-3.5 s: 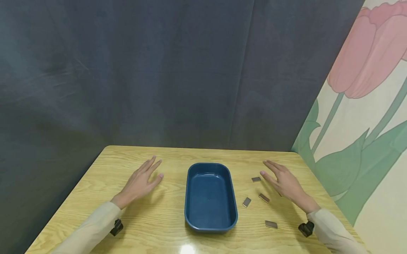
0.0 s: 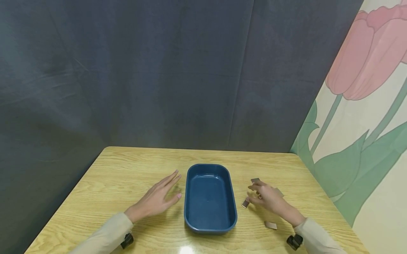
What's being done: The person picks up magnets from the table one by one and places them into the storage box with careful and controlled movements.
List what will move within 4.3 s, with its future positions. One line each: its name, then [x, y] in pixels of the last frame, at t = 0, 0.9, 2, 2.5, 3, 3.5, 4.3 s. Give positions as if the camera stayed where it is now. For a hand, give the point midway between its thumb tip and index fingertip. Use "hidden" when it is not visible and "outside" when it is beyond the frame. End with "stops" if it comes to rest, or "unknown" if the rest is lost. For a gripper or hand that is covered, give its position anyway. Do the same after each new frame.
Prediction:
small rectangular metal magnet: [246, 203] [246, 203] [246, 203] [246, 202] [246, 201] [245, 200] [243, 194]
right hand: [253, 193] [251, 202] [251, 204] [252, 204] [250, 203] [252, 198] [249, 191]

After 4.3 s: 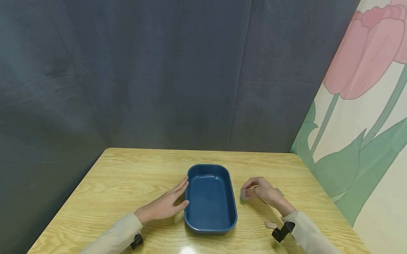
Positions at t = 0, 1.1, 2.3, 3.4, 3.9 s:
small rectangular metal magnet: [243, 194] [231, 181] [207, 176] [196, 181] [195, 183]
right hand: [249, 191] [237, 176] [212, 172] [202, 176] [200, 178]

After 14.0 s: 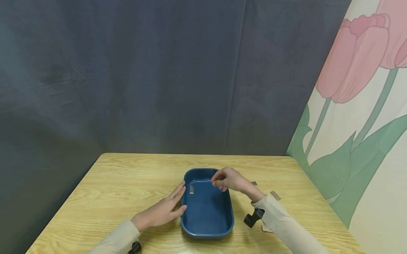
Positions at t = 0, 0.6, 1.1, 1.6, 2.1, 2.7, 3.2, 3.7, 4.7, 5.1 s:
right hand: [217, 183] [225, 183] [229, 184] [234, 186] [241, 187] [246, 189] [251, 191] [256, 193] [263, 199] [262, 201]

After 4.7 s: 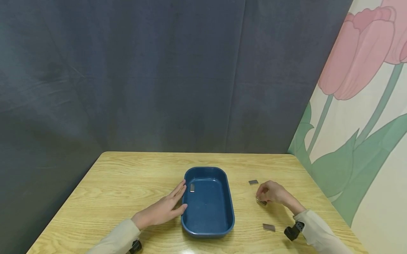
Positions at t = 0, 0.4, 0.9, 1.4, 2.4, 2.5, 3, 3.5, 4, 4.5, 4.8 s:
small rectangular metal magnet: [261, 202] [261, 202] [262, 202] [262, 202] [261, 202] [261, 202] [261, 202] [260, 202] [256, 200] [255, 199] [254, 197]

